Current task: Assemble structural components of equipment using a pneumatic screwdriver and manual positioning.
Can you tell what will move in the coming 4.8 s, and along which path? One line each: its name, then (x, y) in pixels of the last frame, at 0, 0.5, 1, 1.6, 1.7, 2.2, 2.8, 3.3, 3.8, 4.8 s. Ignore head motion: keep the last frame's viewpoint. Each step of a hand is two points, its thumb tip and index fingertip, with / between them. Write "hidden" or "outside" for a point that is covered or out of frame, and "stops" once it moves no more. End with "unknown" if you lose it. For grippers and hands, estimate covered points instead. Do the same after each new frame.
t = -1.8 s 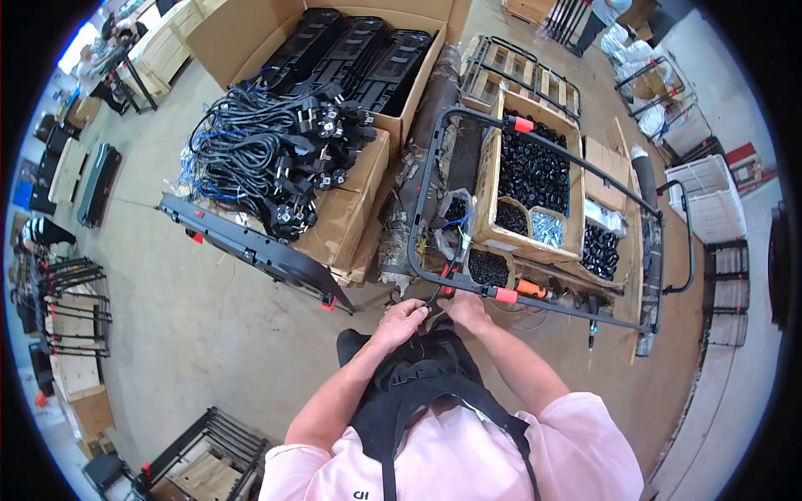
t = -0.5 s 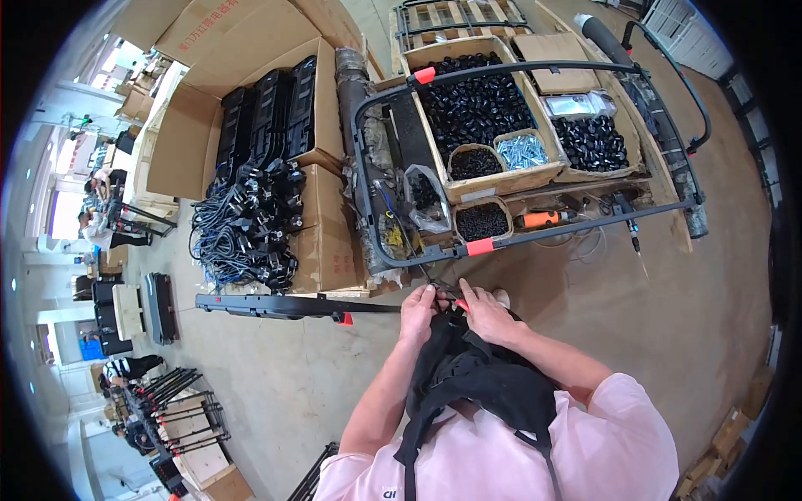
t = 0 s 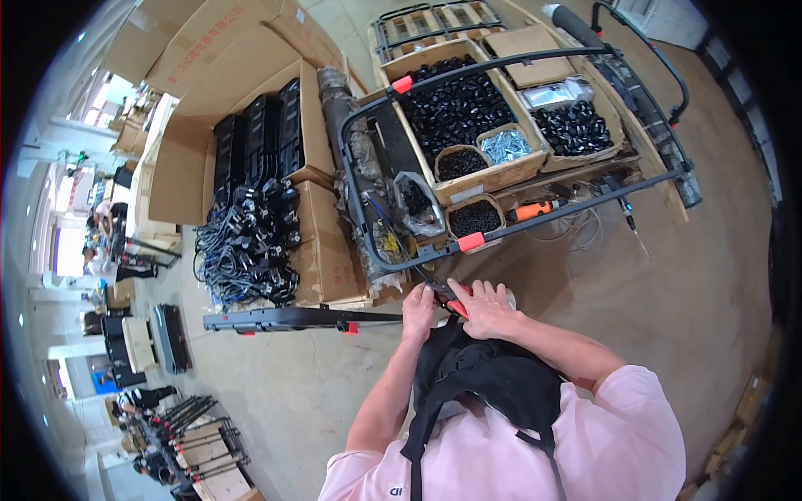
red-handled pliers: (452, 302) (426, 306) (417, 308) (422, 300) (421, 299) (431, 300) (459, 298) (452, 258) (441, 251) (446, 251)
black power cord with blue wire ends: (427, 283) (398, 251) (416, 239) (416, 236) (416, 235) (415, 234) (412, 232) (413, 237) (409, 244) (427, 285)
left hand: (430, 284)/(438, 284) (408, 247)/(398, 248) (422, 237)/(413, 242) (422, 233)/(413, 240) (422, 233)/(413, 240) (419, 232)/(411, 240) (419, 231)/(410, 240) (415, 240)/(406, 250) (415, 243)/(407, 245) (278, 146)/(273, 148)
right hand: (473, 318)/(459, 279) (449, 320)/(445, 278) (438, 317)/(434, 280) (427, 311)/(429, 281) (429, 311)/(429, 279) (438, 318)/(436, 277) (469, 317)/(472, 310) (448, 274)/(455, 272) (446, 268)/(444, 271) (537, 301)/(537, 302)

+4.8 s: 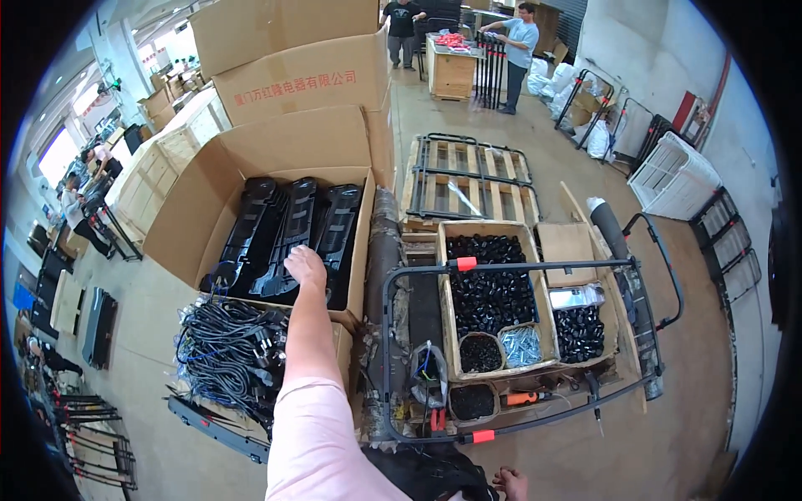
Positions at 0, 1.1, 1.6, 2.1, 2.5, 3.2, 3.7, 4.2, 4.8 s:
black vented plastic cover panel: (291, 238) (424, 363) (411, 361) (410, 361) (411, 361) (406, 349) stops
orange pneumatic screwdriver: (521, 398) (521, 398) (521, 398) (521, 398) (521, 398) (521, 398) (521, 398) (517, 394) (549, 398)
left hand: (306, 252)/(299, 250) (395, 404)/(393, 395) (382, 419)/(374, 404) (390, 421)/(376, 406) (386, 422)/(372, 407) (473, 414)/(485, 405) (468, 406)/(466, 403) (475, 396)/(469, 400) (489, 390)/(487, 397)
right hand: (502, 471)/(499, 469) (439, 379)/(427, 377) (419, 375)/(411, 375) (417, 379)/(408, 377) (424, 379)/(419, 379) (535, 460)/(527, 461) (510, 416)/(504, 418) (504, 391)/(500, 402) (539, 398)/(534, 399)

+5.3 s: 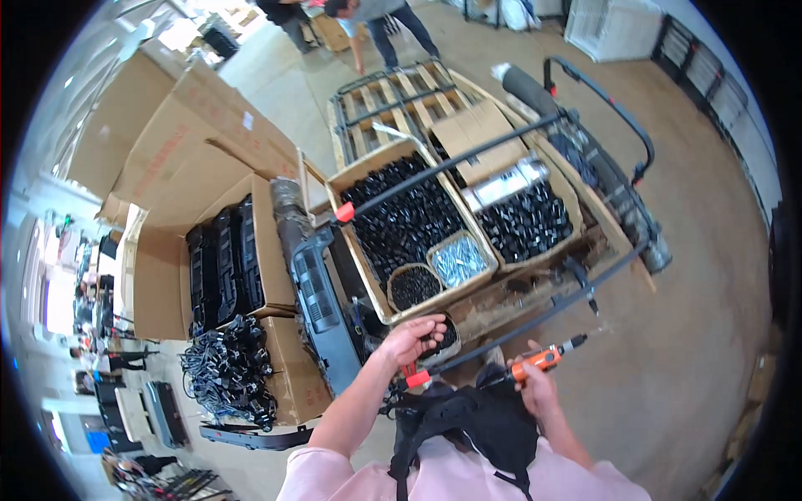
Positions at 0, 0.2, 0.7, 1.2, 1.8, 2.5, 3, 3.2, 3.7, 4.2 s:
orange pneumatic screwdriver: (535, 363) (541, 362) (477, 320) (413, 333) (314, 315) (293, 311) (286, 316) (289, 314) (316, 322) (383, 350)
handful of small black screws: (425, 337) (422, 336) (428, 343) (397, 347) (354, 333) (365, 344) (371, 344) (369, 342) (361, 350) (396, 370)
left hand: (431, 322)/(441, 319) (423, 319)/(436, 316) (413, 323)/(423, 323) (374, 333)/(384, 330) (334, 328)/(342, 316) (350, 334)/(360, 325) (354, 331)/(360, 320) (354, 329)/(361, 320) (344, 338)/(352, 334) (375, 359)/(382, 352)
right hand: (524, 363)/(531, 342) (519, 364)/(535, 321) (465, 333)/(456, 299) (416, 342)/(400, 311) (319, 326)/(306, 296) (299, 323)/(291, 302) (296, 328)/(288, 315) (299, 326)/(289, 312) (321, 335)/(308, 307) (389, 361)/(371, 333)

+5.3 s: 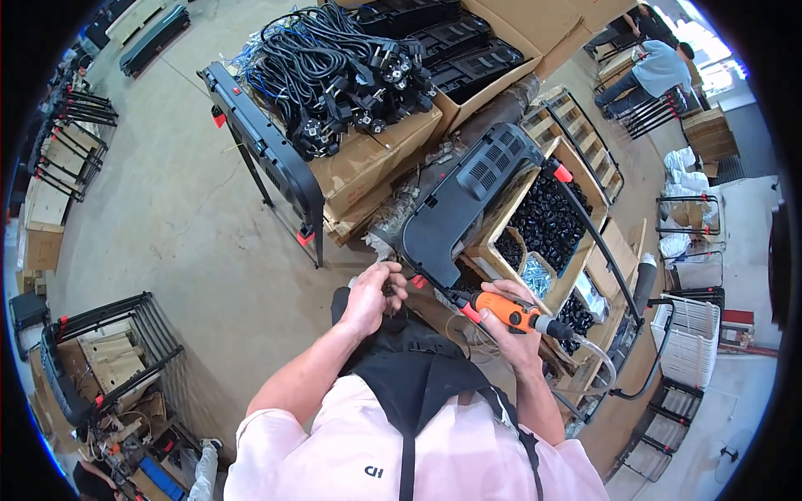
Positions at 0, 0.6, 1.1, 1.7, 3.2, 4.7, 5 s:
orange pneumatic screwdriver: (508, 312) (489, 302) (495, 306) (499, 311) (459, 275) (463, 222) (454, 219)
handful of small black screws: (388, 289) (405, 303) (409, 309) (428, 300) (409, 299) (417, 281) (411, 280)
left hand: (387, 267)/(398, 271) (410, 280)/(421, 283) (413, 279)/(424, 287) (429, 270)/(444, 276) (409, 273)/(422, 281) (426, 257)/(436, 266) (421, 257)/(426, 264)
right hand: (484, 313)/(498, 283) (465, 306)/(469, 287) (469, 310)/(478, 279) (474, 313)/(489, 281) (437, 282)/(442, 255) (437, 223)/(449, 199) (430, 222)/(438, 203)

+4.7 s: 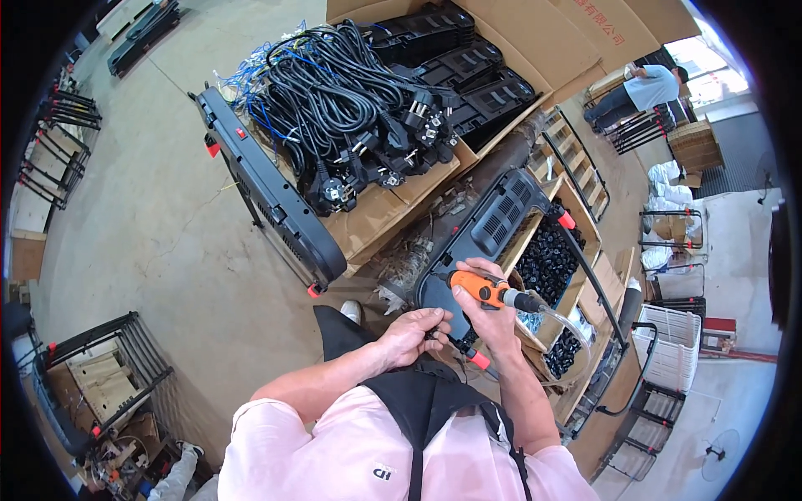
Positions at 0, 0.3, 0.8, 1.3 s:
orange pneumatic screwdriver: (482, 289) (474, 286) (474, 283) (524, 315)
handful of small black screws: (430, 333) (424, 333) (415, 326) (445, 300)
left hand: (438, 310)/(447, 319) (434, 311)/(438, 317) (425, 301)/(430, 310) (448, 271)/(459, 280)
right hand: (458, 290)/(470, 265) (451, 288)/(458, 269) (452, 287)/(464, 261) (500, 314)/(520, 286)

